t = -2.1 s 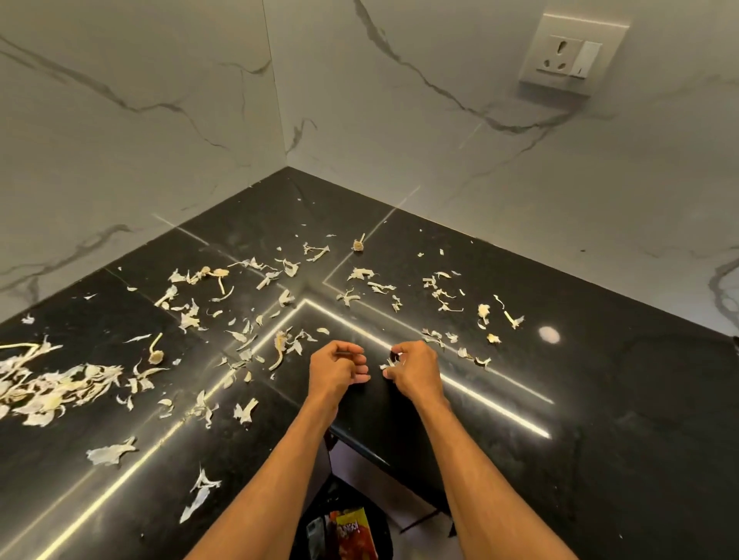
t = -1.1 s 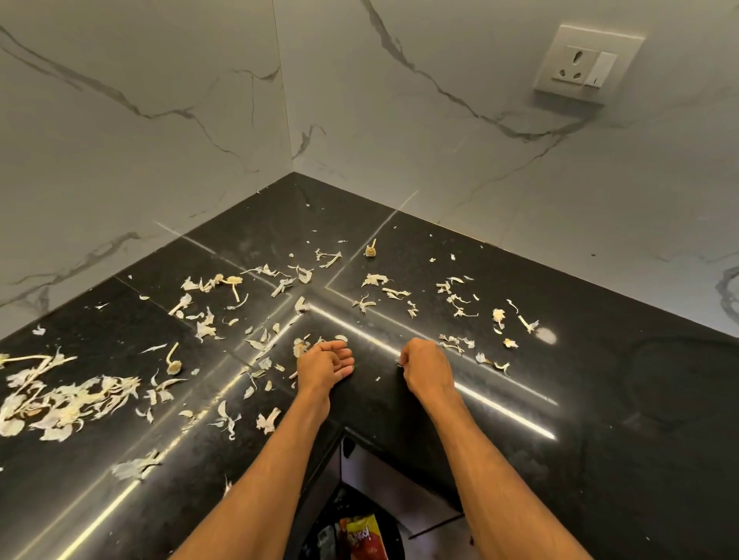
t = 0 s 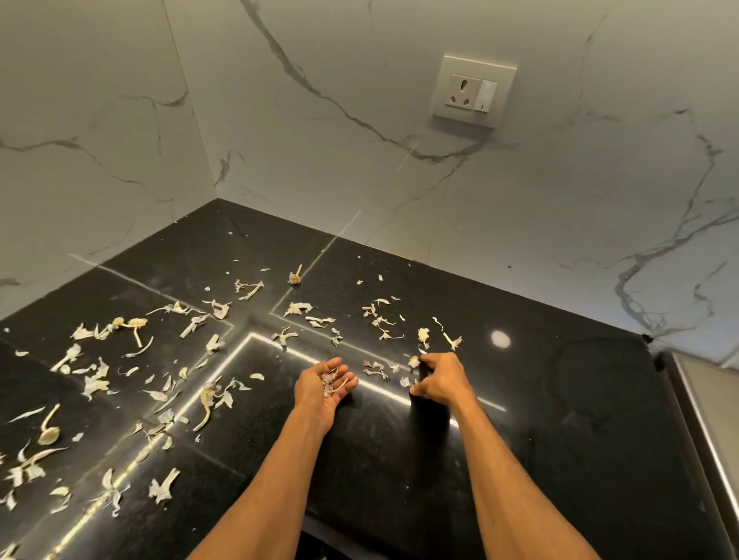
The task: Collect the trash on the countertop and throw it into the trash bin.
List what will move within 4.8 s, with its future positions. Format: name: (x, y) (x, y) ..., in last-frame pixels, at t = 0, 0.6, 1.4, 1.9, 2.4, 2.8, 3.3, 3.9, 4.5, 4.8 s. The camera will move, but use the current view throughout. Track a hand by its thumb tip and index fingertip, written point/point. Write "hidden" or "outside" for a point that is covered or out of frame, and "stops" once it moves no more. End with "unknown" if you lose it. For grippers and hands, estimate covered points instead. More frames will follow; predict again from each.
bunch of garlic peels: (333, 382) (331, 376) (332, 374) (364, 354) (358, 358) (348, 365) (343, 347) (340, 333) (336, 335) (321, 347)
left hand: (330, 370)/(342, 364) (331, 363)/(342, 359) (330, 360)/(340, 354) (355, 341)/(374, 336) (351, 344)/(369, 341) (345, 351)/(359, 348) (336, 334)/(352, 330) (337, 320)/(350, 316) (334, 320)/(346, 317) (314, 331)/(331, 329)
right hand: (409, 398)/(420, 367) (369, 368)/(361, 362) (363, 369)/(360, 364) (392, 322)/(398, 324) (427, 332)/(420, 330) (401, 353)/(394, 351) (339, 354)/(338, 338) (400, 302)/(387, 287) (383, 343)/(371, 322) (369, 342)/(360, 343)

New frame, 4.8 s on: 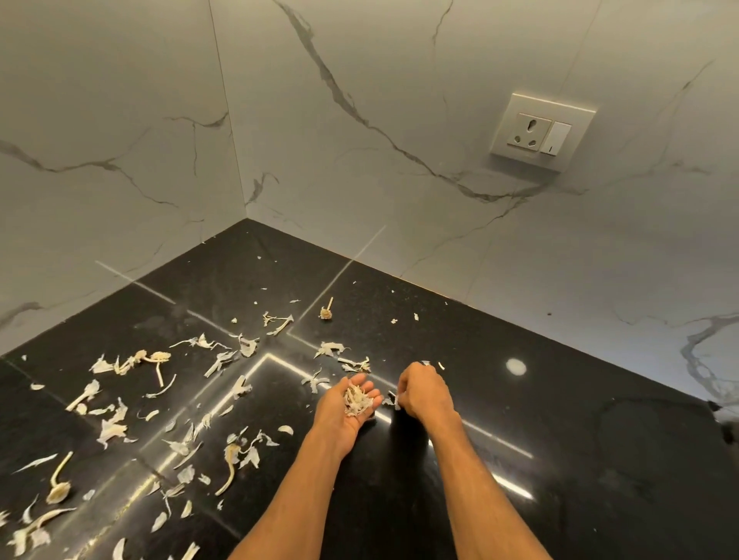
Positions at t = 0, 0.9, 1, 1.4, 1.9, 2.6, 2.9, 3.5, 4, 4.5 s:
bunch of garlic peels: (357, 400) (361, 370) (359, 369) (350, 367) (336, 365) (276, 377) (275, 380) (315, 375) (295, 378) (275, 387)
left hand: (351, 380)/(369, 379) (358, 356)/(372, 351) (356, 354)/(369, 349) (347, 352)/(360, 346) (333, 352)/(346, 346) (265, 366)/(283, 353) (263, 365)/(283, 357) (306, 362)/(329, 349) (283, 365)/(303, 355) (263, 378)/(280, 363)
right hand: (408, 396)/(399, 396) (433, 378)/(426, 362) (426, 379)/(421, 362) (399, 372)/(396, 369) (383, 367)/(378, 345) (303, 387)/(316, 349) (333, 383)/(324, 379) (315, 372)/(311, 362) (341, 399)/(352, 377) (336, 398)/(328, 401)

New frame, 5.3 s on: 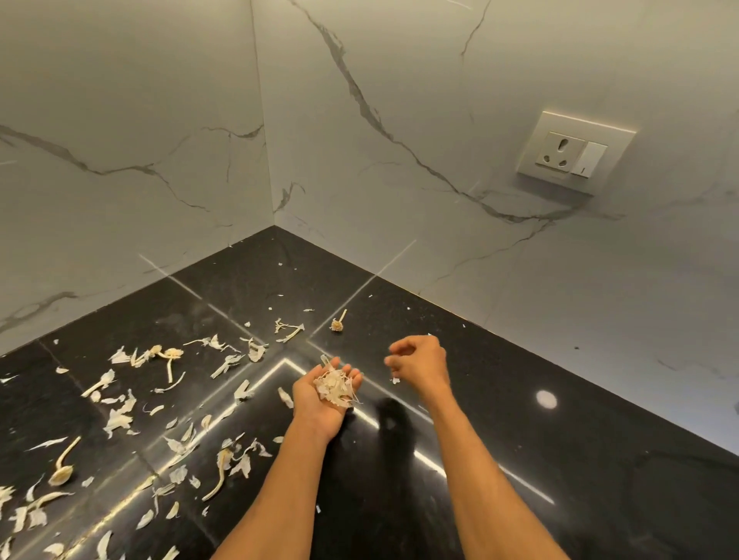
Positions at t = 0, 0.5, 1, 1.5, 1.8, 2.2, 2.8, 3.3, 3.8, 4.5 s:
bunch of garlic peels: (335, 387) (350, 356) (327, 359) (237, 394) (226, 404) (197, 423) (170, 440) (200, 432) (238, 383) (208, 357)
left hand: (325, 369)/(342, 362) (342, 339)/(358, 332) (319, 345)/(335, 337) (230, 377)/(246, 366) (221, 386)/(237, 376) (187, 403)/(205, 391) (160, 423)/(179, 410) (199, 411)/(212, 401) (233, 368)/(240, 359) (204, 341)/(209, 336)
right hand: (387, 364)/(389, 354) (429, 348)/(421, 320) (402, 389)/(392, 362) (325, 410)/(301, 374) (316, 418)/(294, 392) (287, 439)/(273, 430) (241, 449)/(229, 454) (204, 436)/(195, 432) (270, 335)/(262, 335) (296, 313)/(283, 315)

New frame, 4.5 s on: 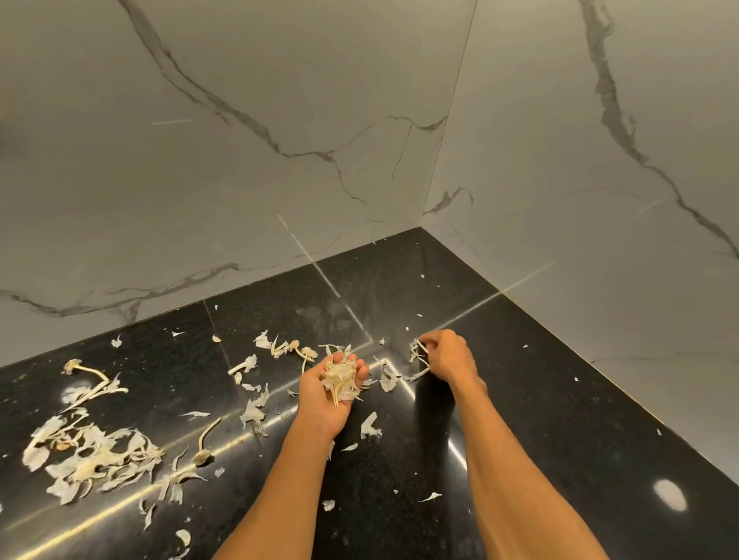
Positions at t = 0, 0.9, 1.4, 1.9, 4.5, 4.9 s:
bunch of garlic peels: (339, 379) (300, 412) (276, 436) (299, 470) outside hidden
left hand: (338, 357)/(346, 356) (296, 389)/(302, 386) (270, 410)/(280, 409) (296, 448)/(322, 434) unknown
right hand: (434, 347)/(417, 342) (364, 427)/(354, 425) (374, 439)/(367, 430) (301, 472)/(292, 453) unknown

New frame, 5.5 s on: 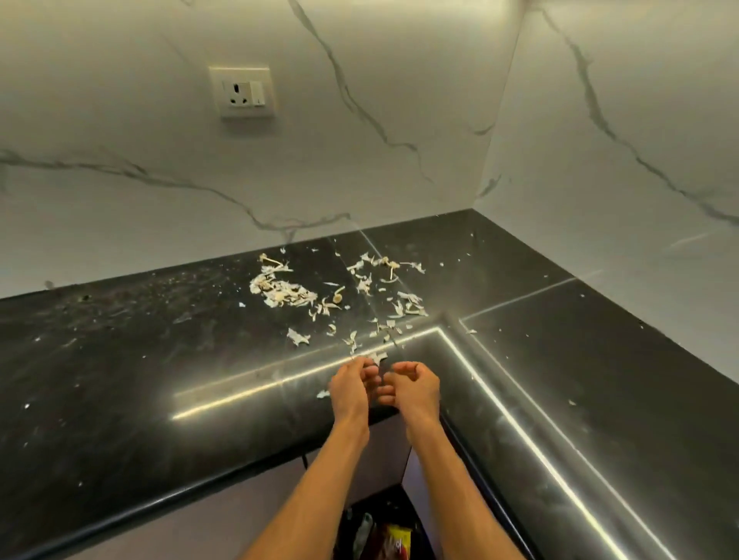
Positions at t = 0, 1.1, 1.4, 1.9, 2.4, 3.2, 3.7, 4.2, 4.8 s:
bunch of garlic peels: (298, 337) (331, 325) (319, 326) (308, 316) (342, 308) (335, 321) (351, 323) (341, 323) (312, 335)
left hand: (362, 361)/(376, 366) (304, 314)/(311, 309) (295, 318)/(303, 306) (297, 303)/(316, 303) (335, 295)/(345, 289) (328, 306)/(338, 299) (348, 311)/(360, 300) (335, 308)/(347, 303) (305, 319)/(319, 313)
right hand: (374, 383)/(390, 368) (320, 344)/(335, 320) (314, 333)/(316, 320) (313, 321)/(308, 313) (392, 289)/(395, 277) (373, 314)/(372, 317) (348, 319)/(346, 311) (390, 341)/(398, 320) (351, 329)/(349, 328)

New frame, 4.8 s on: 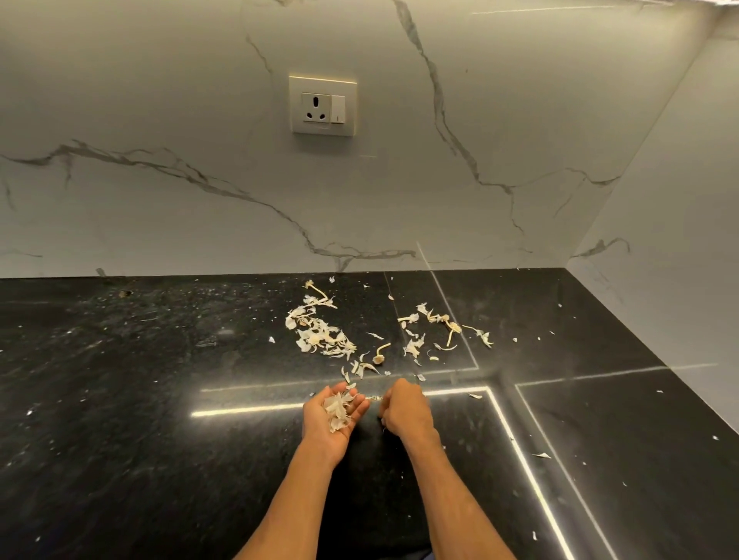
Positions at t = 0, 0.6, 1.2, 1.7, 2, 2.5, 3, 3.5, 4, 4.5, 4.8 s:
bunch of garlic peels: (337, 410) (352, 407) (328, 407) (341, 397) (356, 376) (372, 335) (370, 323) (369, 330) (383, 335) (375, 321) (363, 313)
left hand: (333, 390)/(350, 388) (350, 388)/(369, 386) (325, 387)/(346, 384) (338, 379)/(358, 370) (354, 359)/(370, 358) (371, 321)/(384, 320) (370, 310)/(382, 309) (369, 317)/(380, 316) (380, 325)/(396, 315) (371, 311)/(386, 306) (359, 303)/(373, 298)
right hand: (385, 414)/(383, 409) (396, 407)/(398, 397) (388, 425)/(387, 421) (343, 394)/(342, 381) (433, 379)/(435, 362) (461, 332)/(486, 330) (401, 304)/(420, 302) (415, 331)/(411, 330) (381, 331)/(378, 322) (415, 301)/(410, 298) (389, 301)/(387, 300)

